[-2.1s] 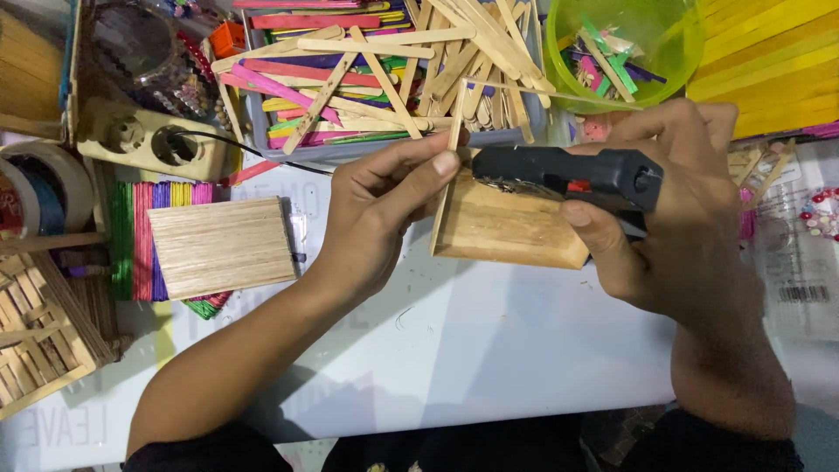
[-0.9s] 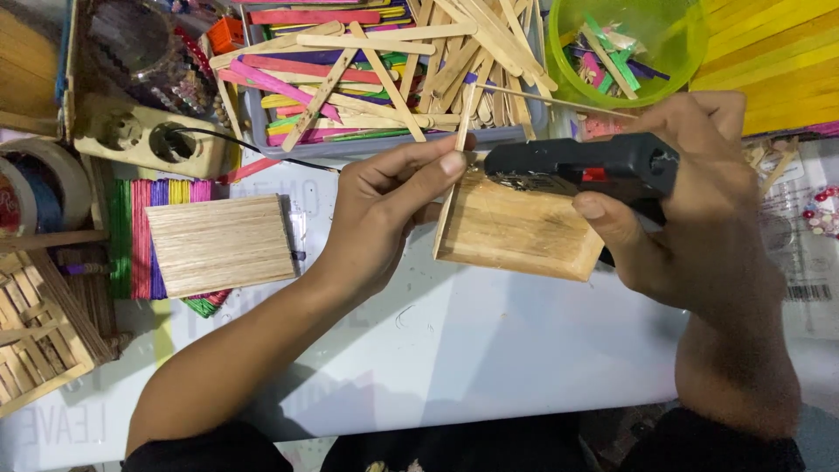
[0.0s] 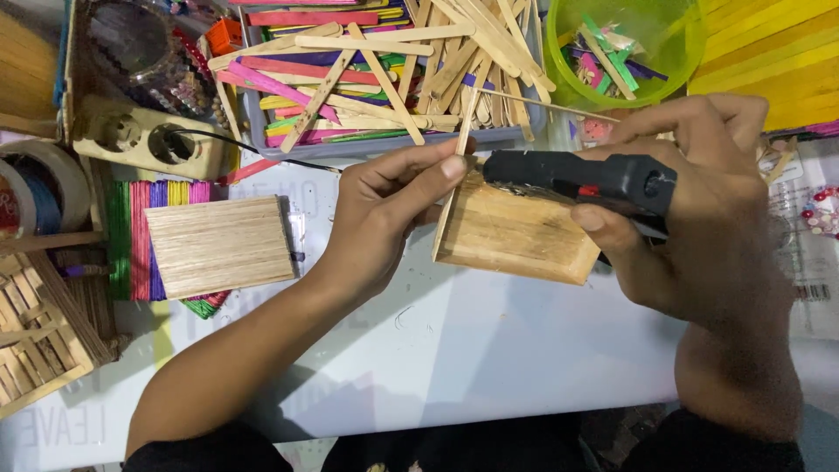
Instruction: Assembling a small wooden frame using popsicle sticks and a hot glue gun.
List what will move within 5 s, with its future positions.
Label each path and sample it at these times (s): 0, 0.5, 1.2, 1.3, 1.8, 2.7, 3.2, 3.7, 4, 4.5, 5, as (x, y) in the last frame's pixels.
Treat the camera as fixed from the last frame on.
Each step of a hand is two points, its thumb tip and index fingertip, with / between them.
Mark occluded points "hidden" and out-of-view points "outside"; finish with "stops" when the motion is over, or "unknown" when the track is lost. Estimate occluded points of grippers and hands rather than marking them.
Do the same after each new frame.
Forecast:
black hot glue gun: (586, 178) (570, 181) (583, 184) (583, 182) (598, 182) (604, 180) (615, 182) (623, 184) (617, 187) (579, 186) (614, 185)
right hand: (584, 204)/(590, 167) (568, 207)/(568, 160) (582, 210)/(602, 177) (583, 211)/(605, 183) (594, 211)/(599, 171) (596, 216)/(611, 171) (606, 212)/(616, 166) (609, 216)/(624, 162) (611, 215)/(617, 172) (581, 207)/(601, 176) (607, 210)/(610, 172)

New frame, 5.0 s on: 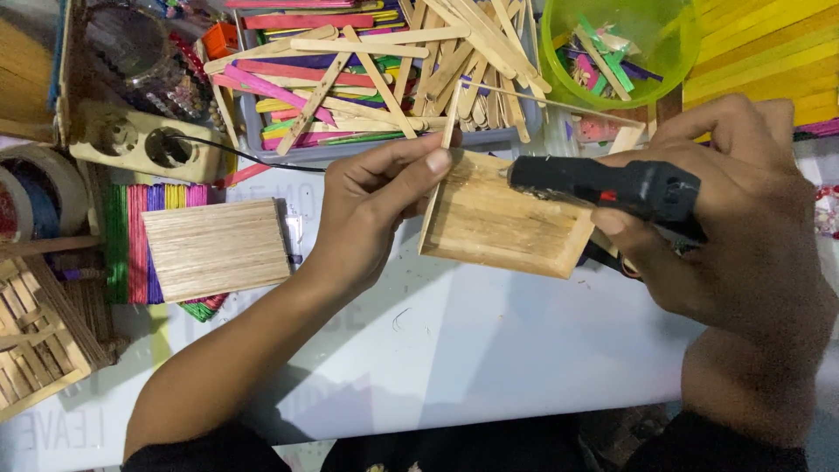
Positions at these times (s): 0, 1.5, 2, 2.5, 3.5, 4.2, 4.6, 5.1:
black hot glue gun: (608, 186) (562, 171) (559, 173) (559, 173) (571, 172) (563, 176) (558, 177) (572, 172)
popsicle stick frame with partial base: (516, 199) (525, 212) stops
left hand: (443, 161)/(452, 140) (458, 179)/(470, 153) stops
right hand: (602, 211)/(605, 173) (553, 204)/(582, 169) (548, 205)/(580, 175) (550, 204)/(574, 179) (562, 201)/(591, 177) (553, 209)/(576, 173) (549, 214)/(573, 174) (561, 202)/(583, 175)

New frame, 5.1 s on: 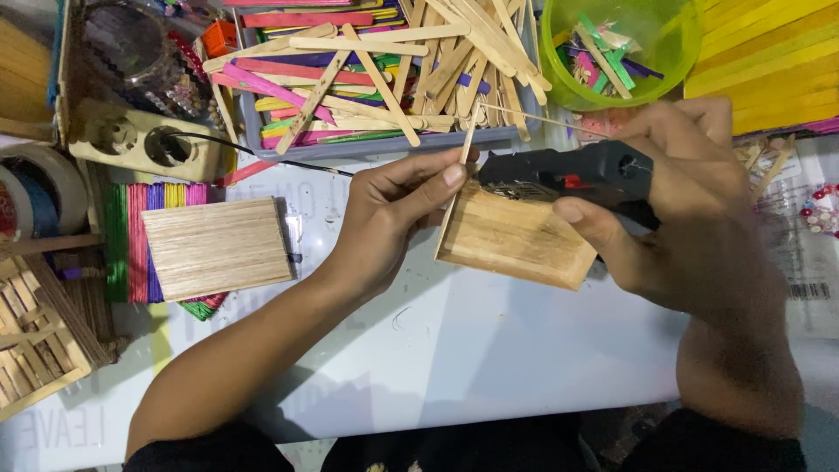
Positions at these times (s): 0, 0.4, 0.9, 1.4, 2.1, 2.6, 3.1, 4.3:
black hot glue gun: (572, 170) (564, 176) (563, 180) (562, 179) (561, 185) (562, 178) (562, 180) (614, 178)
popsicle stick frame with partial base: (527, 214) (526, 214) (526, 214) (527, 214) (527, 216) (528, 213) (526, 213) (507, 185)
left hand: (459, 176)/(470, 153) (458, 177)/(468, 153) (458, 177)/(468, 151) (458, 178)/(468, 153) (457, 178)/(467, 150) (459, 179)/(467, 153) (459, 178)/(469, 152) (429, 157)/(432, 127)
right hand: (561, 201)/(584, 173) (556, 205)/(581, 176) (551, 213)/(577, 173) (553, 209)/(575, 167) (548, 222)/(565, 174) (553, 208)/(584, 177) (552, 207)/(591, 183) (602, 195)/(607, 154)

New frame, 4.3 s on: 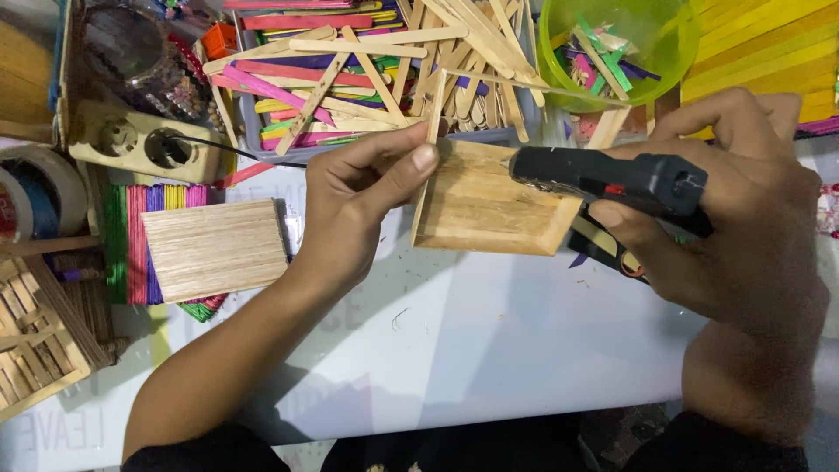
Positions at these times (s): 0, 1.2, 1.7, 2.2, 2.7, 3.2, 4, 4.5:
black hot glue gun: (612, 178) (622, 172) (630, 169) (628, 166) (623, 167) (622, 170) (615, 184) (577, 182)
left hand: (429, 157)/(431, 128) (428, 158)/(430, 126) (428, 159)/(432, 129) (429, 159)/(433, 131) (430, 159)/(434, 128) (425, 155)/(430, 126) (428, 158)/(429, 127) (440, 169)/(442, 142)
right hand: (600, 195)/(605, 155) (603, 210)/(627, 152) (607, 211)/(635, 162) (604, 209)/(638, 154) (606, 211)/(634, 158) (601, 207)/(626, 153) (593, 220)/(614, 177) (558, 211)/(569, 165)

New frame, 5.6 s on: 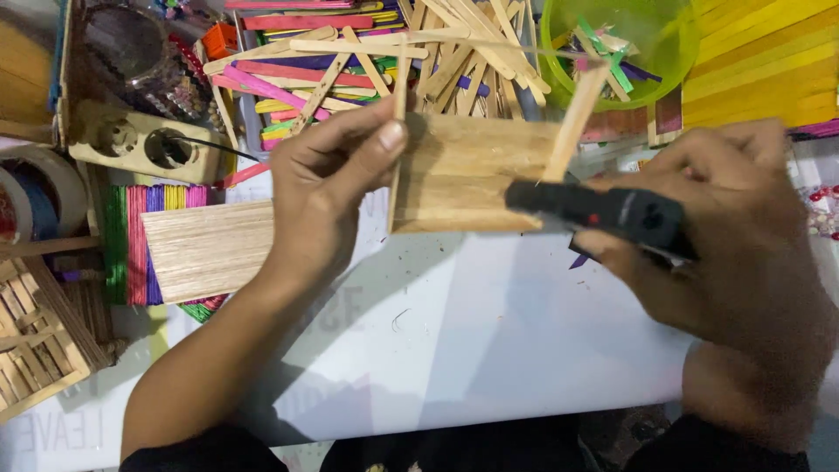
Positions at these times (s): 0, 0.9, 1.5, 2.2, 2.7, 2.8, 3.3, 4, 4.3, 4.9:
black hot glue gun: (598, 212) (613, 165) (706, 150) (706, 121) (672, 152) (621, 176) (691, 147) (604, 162) (589, 179) (586, 174)
popsicle stick frame with partial base: (478, 157) (482, 165) (485, 146) (513, 148) (526, 226) (511, 243) (492, 197) (484, 190) (484, 187) (489, 195)
left hand: (397, 135)/(396, 102) (403, 145)/(403, 110) (386, 130)/(391, 97) (411, 158)/(416, 122) (412, 176)/(486, 170) (439, 202)/(498, 162) (440, 160)/(472, 136) (435, 172)/(432, 87) (429, 178)/(425, 110) (418, 149)/(423, 135)
right hand: (580, 234)/(592, 188) (588, 191)/(614, 154) (612, 170)/(702, 125) (598, 142)/(673, 87) (583, 174)/(625, 163) (556, 199)/(598, 167) (603, 172)/(650, 149) (681, 216)/(600, 133) (696, 203)/(589, 150) (596, 257)/(585, 138)

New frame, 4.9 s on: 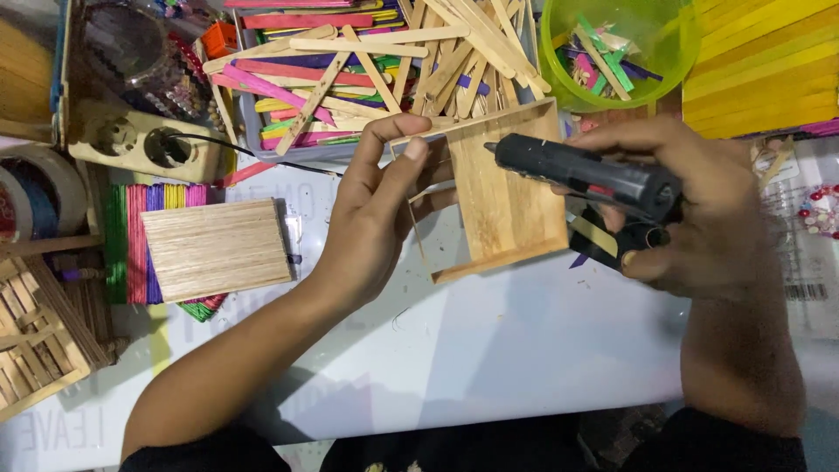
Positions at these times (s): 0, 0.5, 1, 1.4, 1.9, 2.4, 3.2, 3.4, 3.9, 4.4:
black hot glue gun: (587, 174) (560, 185) (563, 187) (568, 187) (574, 189) (579, 187) (579, 184) (595, 183) (595, 187) (588, 182)
popsicle stick frame with partial base: (490, 195) (495, 222) (500, 222) (511, 221) (515, 220) (518, 220) stops
left hand: (419, 149)/(424, 135) (432, 165)/(427, 164) (435, 167)/(429, 167) (447, 173)/(424, 179) (447, 176)/(426, 183) (452, 180)/(426, 188) (457, 183)/(431, 192) (453, 181)/(431, 191) (451, 178)/(428, 186) (449, 178)/(432, 184)
right hand: (597, 258)/(587, 138) (553, 208)/(560, 161) (550, 205)/(559, 160) (554, 208)/(560, 160) (560, 209)/(572, 163) (566, 211)/(577, 161) (561, 212)/(573, 158) (583, 201)/(589, 157) (584, 210)/(611, 154) (577, 204)/(607, 152)

